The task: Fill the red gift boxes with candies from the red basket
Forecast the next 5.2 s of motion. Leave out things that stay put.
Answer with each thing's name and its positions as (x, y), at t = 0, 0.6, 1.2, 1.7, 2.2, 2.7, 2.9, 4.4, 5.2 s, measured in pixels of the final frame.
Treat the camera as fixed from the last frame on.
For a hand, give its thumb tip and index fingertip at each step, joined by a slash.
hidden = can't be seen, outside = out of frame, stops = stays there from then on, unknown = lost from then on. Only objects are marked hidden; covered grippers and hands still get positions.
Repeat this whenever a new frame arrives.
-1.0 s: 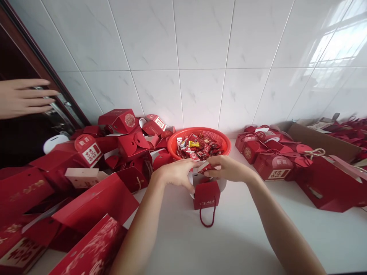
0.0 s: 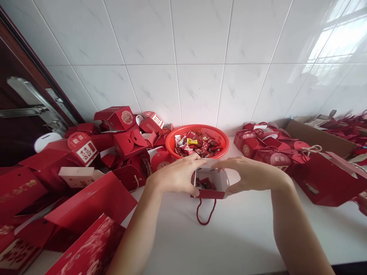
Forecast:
red gift box with rope handles: (209, 186) (207, 189) (206, 187) (208, 190) (210, 192) (217, 190) (218, 189) (310, 189) (318, 184)
left hand: (198, 195)/(209, 163) (200, 187)/(202, 171) (197, 184)/(204, 169) (203, 187)/(202, 175) (213, 192)/(217, 170) (223, 189)/(217, 174) (225, 188)/(218, 170) (219, 180)/(222, 171) unknown
right hand: (225, 193)/(210, 169) (219, 183)/(217, 173) (212, 173)/(212, 172) (208, 182)/(206, 180) (215, 177)/(210, 177) (229, 177)/(226, 173) (230, 183)/(225, 171) (316, 183)/(312, 182) (201, 185)/(193, 180)

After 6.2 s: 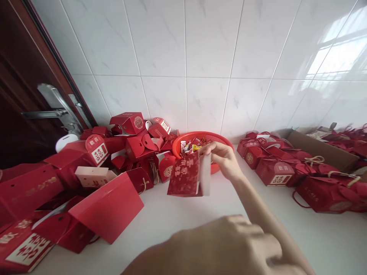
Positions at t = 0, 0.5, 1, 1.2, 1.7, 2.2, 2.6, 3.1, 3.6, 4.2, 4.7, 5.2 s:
red floral gift bag with gold characters: (188, 174) (214, 187) (212, 192) (214, 192) (212, 189) (210, 190) stops
left hand: outside (215, 165)/(211, 165) (204, 167)/(202, 168) (200, 167)/(202, 168) (198, 152)/(193, 156) (213, 159)/(216, 157) (213, 166)/(217, 162) (208, 153)/(210, 152) (219, 163)/(223, 159) (209, 152)/(212, 153) (214, 164)/(216, 159) (209, 162)/(212, 158)
right hand: (206, 155)/(207, 156) (213, 162)/(213, 163) (218, 156)/(213, 157) (224, 174)/(217, 163) (218, 194)/(216, 188) (229, 174)/(225, 181) (223, 184)/(220, 188) stops

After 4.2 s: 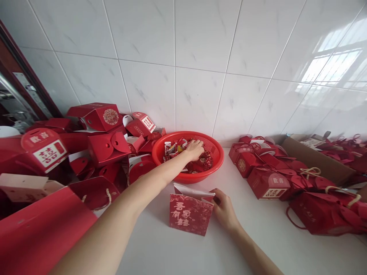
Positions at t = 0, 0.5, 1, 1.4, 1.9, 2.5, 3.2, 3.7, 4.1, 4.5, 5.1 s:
left hand: (198, 157)/(201, 158) (202, 171)/(206, 165) (196, 169)/(200, 164) (189, 175)/(194, 175) (192, 160)/(193, 161) (181, 163)/(192, 160) (184, 167)/(187, 168) (186, 175)/(187, 175) unknown
right hand: (210, 198)/(207, 201) (210, 199)/(207, 201) (209, 198)/(206, 202) (209, 197)/(206, 202) (208, 197)/(206, 201) (208, 196)/(207, 201) (210, 197)/(208, 203) (210, 197)/(208, 202) (209, 197)/(209, 203) (209, 194)/(208, 200) (197, 150)/(199, 146)

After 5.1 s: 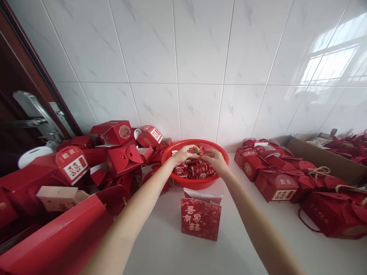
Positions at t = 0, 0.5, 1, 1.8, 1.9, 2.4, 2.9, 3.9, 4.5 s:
left hand: (200, 158)/(197, 152) (198, 151)/(199, 149) (191, 152)/(196, 148) (193, 159)/(200, 152) (193, 159)/(199, 151) (203, 156)/(197, 154) (200, 155)/(199, 154) (197, 165)/(195, 160) (183, 169)/(182, 166)

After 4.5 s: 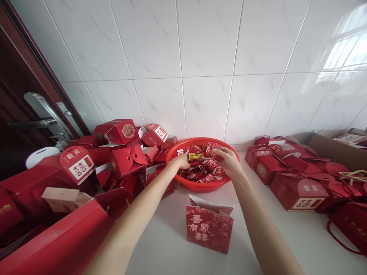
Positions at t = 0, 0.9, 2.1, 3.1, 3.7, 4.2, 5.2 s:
handful of assorted wrapped candies: (214, 155) (214, 153) (217, 152) (216, 152) (216, 151) (216, 152) (227, 156)
right hand: (210, 149)/(218, 150) (211, 149)/(214, 149) (214, 147)/(219, 148) (213, 148)/(219, 148) (213, 148)/(218, 147) (213, 149)/(217, 148) (217, 161)/(216, 157)

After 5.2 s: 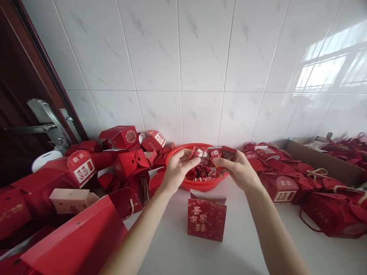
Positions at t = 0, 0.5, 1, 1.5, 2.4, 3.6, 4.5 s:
handful of assorted wrapped candies: (221, 155) (229, 161) (218, 179) (219, 175) (215, 172) (219, 175) (212, 183)
left hand: (200, 157)/(197, 156) (200, 197)/(208, 197) (202, 203)/(209, 187) stops
right hand: (214, 159)/(212, 156) (226, 170)/(232, 168) (223, 185)/(215, 183) (214, 187)/(212, 181) (203, 182)/(207, 177) (208, 161)/(214, 168) (207, 189)/(208, 194)

